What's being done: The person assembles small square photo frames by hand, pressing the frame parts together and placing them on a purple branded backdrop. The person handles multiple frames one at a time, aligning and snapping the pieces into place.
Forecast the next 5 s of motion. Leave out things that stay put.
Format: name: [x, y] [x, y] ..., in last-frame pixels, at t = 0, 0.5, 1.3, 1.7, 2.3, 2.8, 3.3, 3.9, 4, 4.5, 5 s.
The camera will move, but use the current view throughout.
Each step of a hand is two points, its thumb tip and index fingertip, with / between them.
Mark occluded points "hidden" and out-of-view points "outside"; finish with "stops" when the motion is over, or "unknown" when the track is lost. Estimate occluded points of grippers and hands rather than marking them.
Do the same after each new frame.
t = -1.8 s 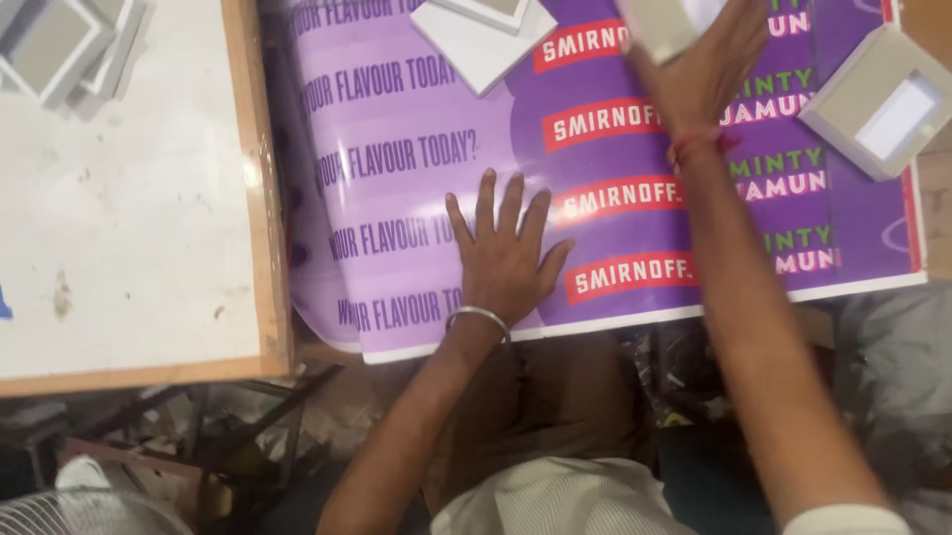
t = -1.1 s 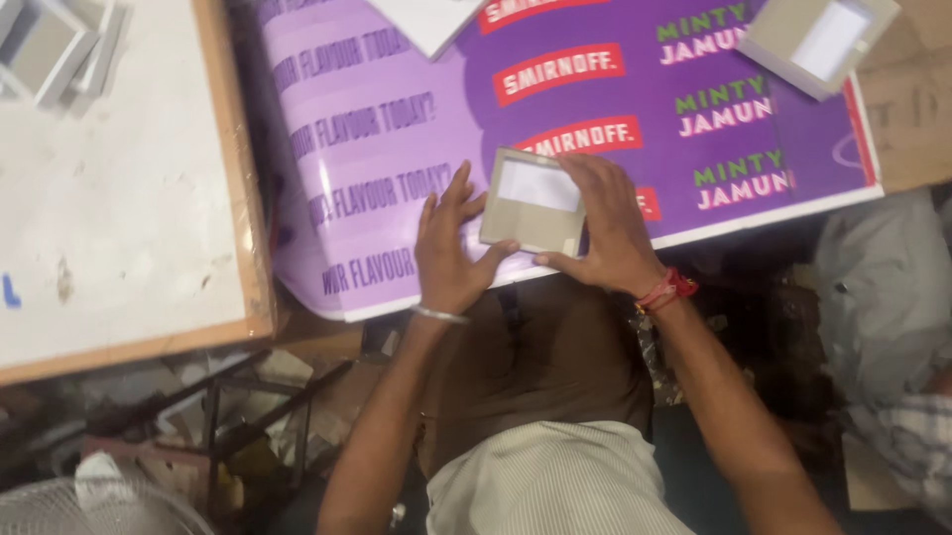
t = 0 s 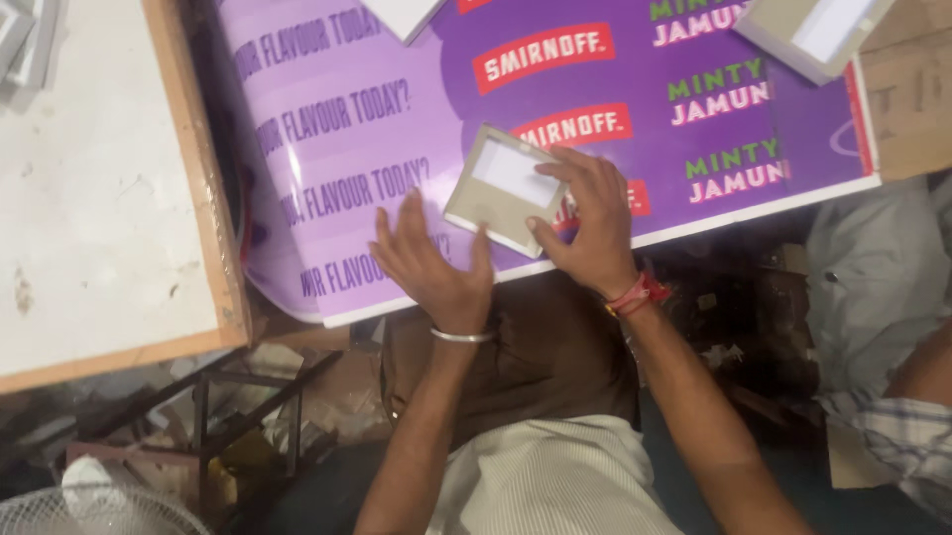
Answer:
small square grey and white photo frame: [506, 190] [508, 188] [512, 192] [504, 198] [508, 198] [517, 205] [515, 242] [509, 242] [513, 241] [503, 239] [494, 205]
left hand: [475, 232]/[421, 200] [455, 206]/[405, 173] [523, 188]/[505, 126] [512, 182]/[488, 131] [519, 191]/[515, 143] [514, 213]/[469, 141] [515, 270]/[484, 172] [521, 308]/[455, 211] [540, 301]/[465, 209] [467, 293]/[397, 243] [457, 227]/[421, 194]
right hand: [533, 224]/[545, 171] [531, 218]/[537, 179] [535, 212]/[526, 180] [534, 213]/[520, 180] [528, 221]/[524, 180] [531, 236]/[516, 181] [554, 280]/[501, 161] [558, 287]/[516, 195] [559, 286]/[518, 199] [532, 285]/[518, 178] [508, 298]/[516, 258]

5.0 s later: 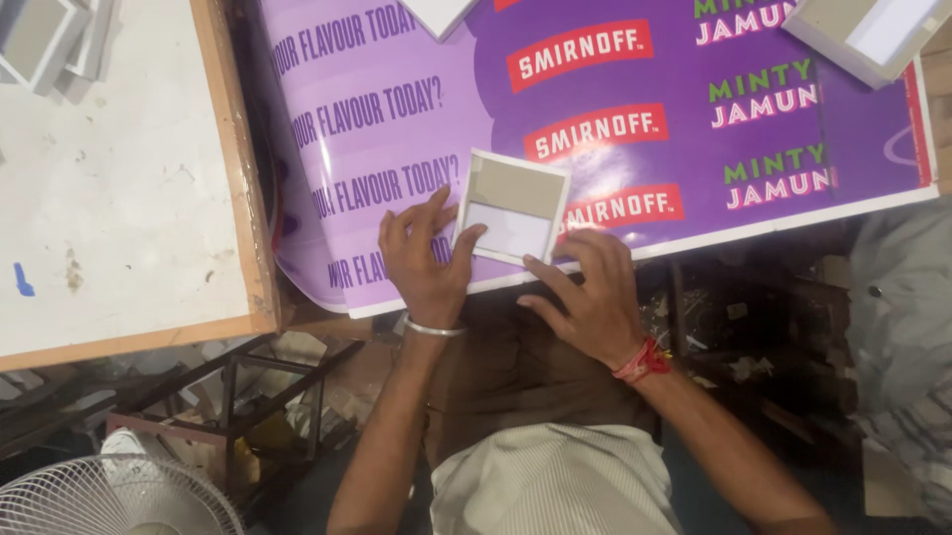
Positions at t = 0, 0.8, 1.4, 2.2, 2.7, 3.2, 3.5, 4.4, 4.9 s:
small square grey and white photo frame: [512, 208] [512, 225] [511, 225] [510, 229] [506, 228] [505, 233] [502, 229] [510, 267] hidden
left hand: [474, 229]/[440, 195] [507, 301]/[458, 245] [538, 289]/[531, 184] [472, 236]/[448, 247] [468, 246]/[443, 253] [469, 292]/[445, 291] [491, 302]/[464, 155] [479, 319]/[518, 216] [566, 249]/[584, 150]
right hand: [522, 302]/[531, 262] [510, 280]/[540, 277] [510, 278]/[526, 265] [512, 282]/[538, 280] [509, 279]/[527, 274] [510, 284]/[525, 269] [525, 283]/[549, 209] [608, 171]/[610, 160] [635, 187]/[663, 157]

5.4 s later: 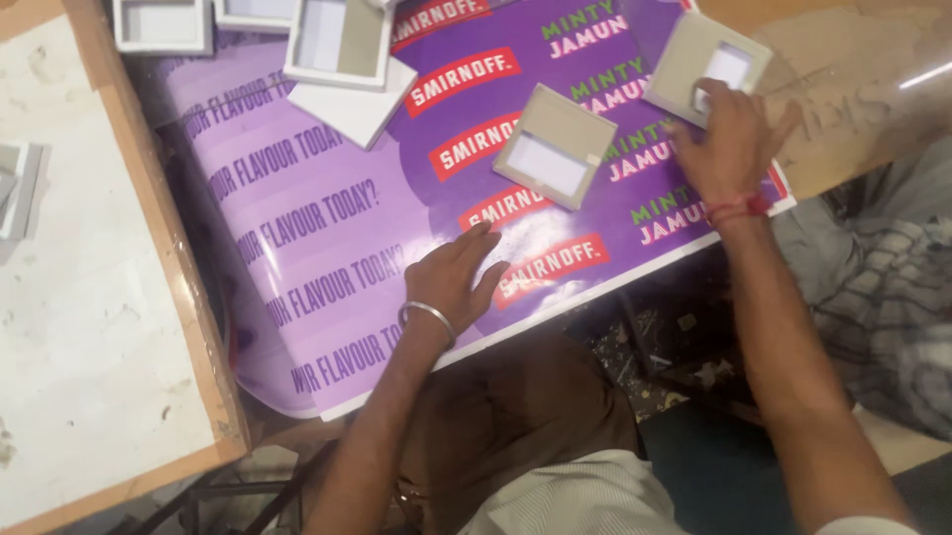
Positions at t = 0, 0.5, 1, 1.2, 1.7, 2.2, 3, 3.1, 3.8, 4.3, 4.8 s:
small square grey and white photo frame: [707, 71] [460, 281] [434, 282] [432, 291] [446, 290] [448, 303] [440, 295] [448, 297] [452, 320] stops
left hand: [501, 267]/[492, 239] [360, 256]/[359, 236] [394, 322]/[320, 265] [437, 328]/[348, 269] [475, 345]/[379, 267] [513, 367]/[411, 309] [425, 345]/[337, 332] [414, 332]/[339, 318] [466, 357]/[376, 340] [455, 343]/[416, 342] [466, 344]/[449, 343]
right hand: [671, 127]/[707, 81] [459, 344]/[449, 315] [510, 292]/[444, 225] [471, 352]/[395, 253] [454, 266]/[385, 256] [450, 276]/[400, 267] [452, 276]/[416, 261] [483, 309]/[426, 263] [493, 354]/[448, 299] [507, 331]/[450, 312] [509, 321]/[450, 311]

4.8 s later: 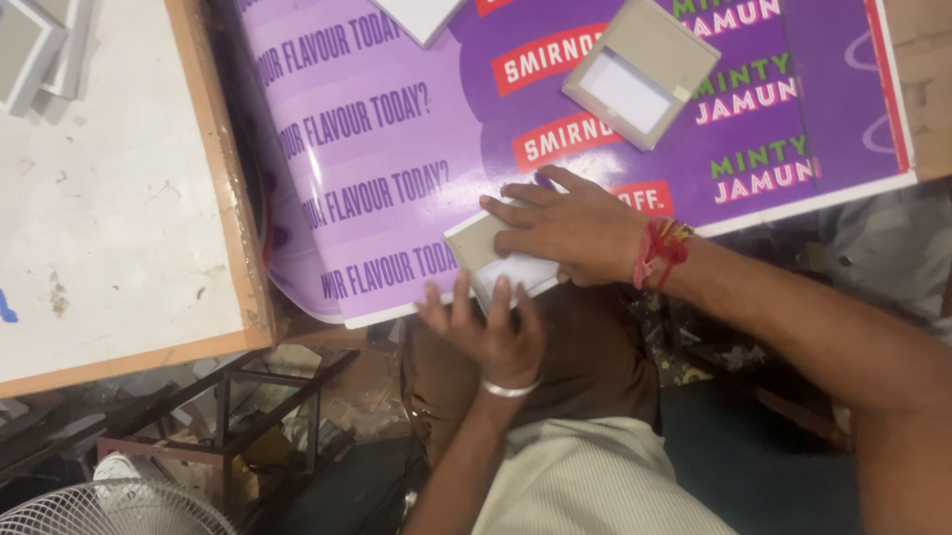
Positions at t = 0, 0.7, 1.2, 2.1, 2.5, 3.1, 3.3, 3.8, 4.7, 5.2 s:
small square grey and white photo frame: [504, 259] [510, 257] [519, 241] [516, 233] [520, 226] stops
left hand: [514, 285]/[501, 279] [513, 286]/[506, 277] [481, 306]/[423, 290] [506, 302]/[466, 264] [484, 283]/[423, 197] [493, 274]/[461, 261] [525, 267]/[496, 245] [469, 262]/[434, 242] [516, 286]/[518, 173] [549, 254]/[487, 171]
right hand: [564, 270]/[504, 248] [583, 274]/[505, 254] [561, 292]/[507, 237] [519, 291]/[517, 247] [530, 282]/[513, 258] [546, 265]/[527, 253] [541, 261]/[525, 231] [553, 268]/[531, 254] [532, 290]/[532, 189] [528, 292]/[537, 188]

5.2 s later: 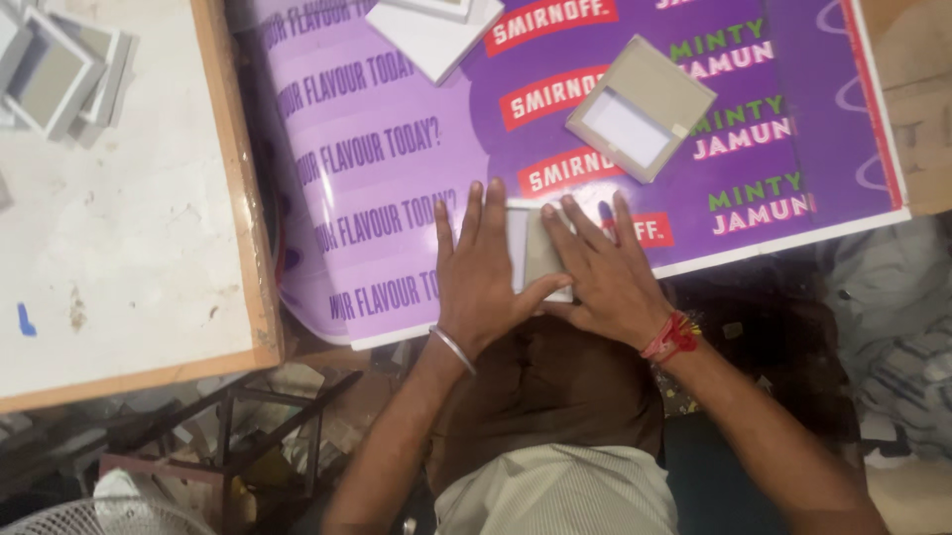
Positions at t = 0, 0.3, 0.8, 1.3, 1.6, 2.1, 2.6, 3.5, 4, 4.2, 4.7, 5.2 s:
small square grey and white photo frame: [528, 250] [523, 249] [525, 255] [524, 255] [522, 253] [518, 260] [520, 272] [530, 253] [523, 246] [513, 257] [526, 259] [541, 266]
left hand: [557, 278]/[498, 197] [468, 215]/[429, 169] [498, 227]/[462, 177] [491, 219]/[483, 210] [492, 223]/[485, 202] [489, 222]/[492, 208] [483, 228]/[491, 212] [494, 212]/[490, 194] [516, 336]/[481, 249] [520, 341]/[488, 261] [543, 331]/[491, 241] [537, 318]/[529, 209]
right hand: [535, 314]/[546, 214] [533, 316]/[545, 219] [513, 225]/[517, 196] [507, 202]/[519, 203] [510, 198]/[521, 200] [502, 198]/[510, 194] [514, 226]/[503, 211] [517, 218]/[507, 205] [518, 249]/[505, 199] [523, 250]/[504, 208] [531, 251]/[506, 214] [559, 254]/[545, 228]

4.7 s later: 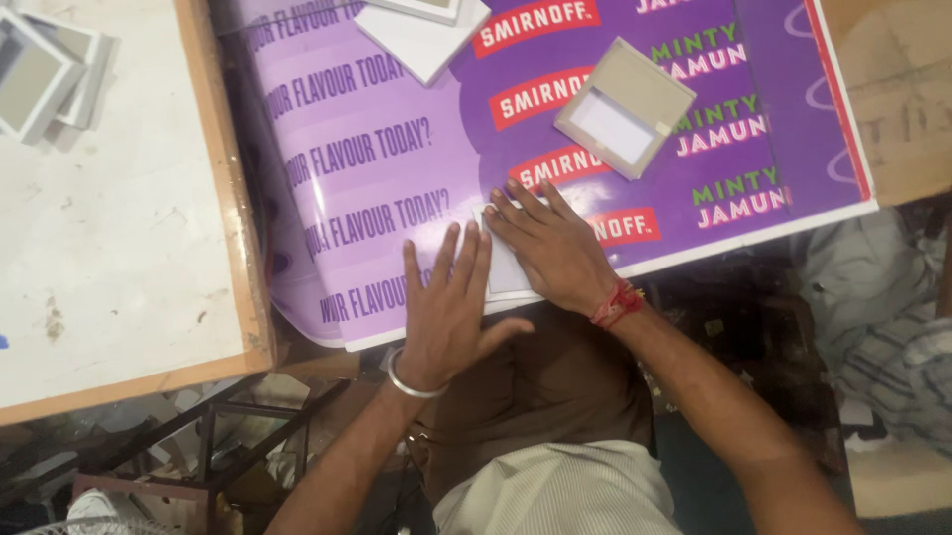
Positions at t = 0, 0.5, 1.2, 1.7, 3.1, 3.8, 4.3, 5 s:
small square grey and white photo frame: [625, 107] [625, 107] [540, 173] [526, 239] [511, 236] [523, 245] [517, 239] [515, 243]
left hand: [531, 327]/[478, 238] [526, 314]/[516, 206] [532, 246]/[470, 136] [536, 307]/[495, 181] [525, 271]/[490, 242] [520, 297]/[509, 198] [527, 284]/[535, 199] [538, 293]/[519, 208]
right hand: [518, 247]/[493, 211] [546, 250]/[533, 224] [559, 235]/[600, 119] [540, 297]/[552, 191] [542, 277]/[535, 221] [535, 244]/[535, 191] [558, 228]/[535, 195] [534, 247]/[555, 182]

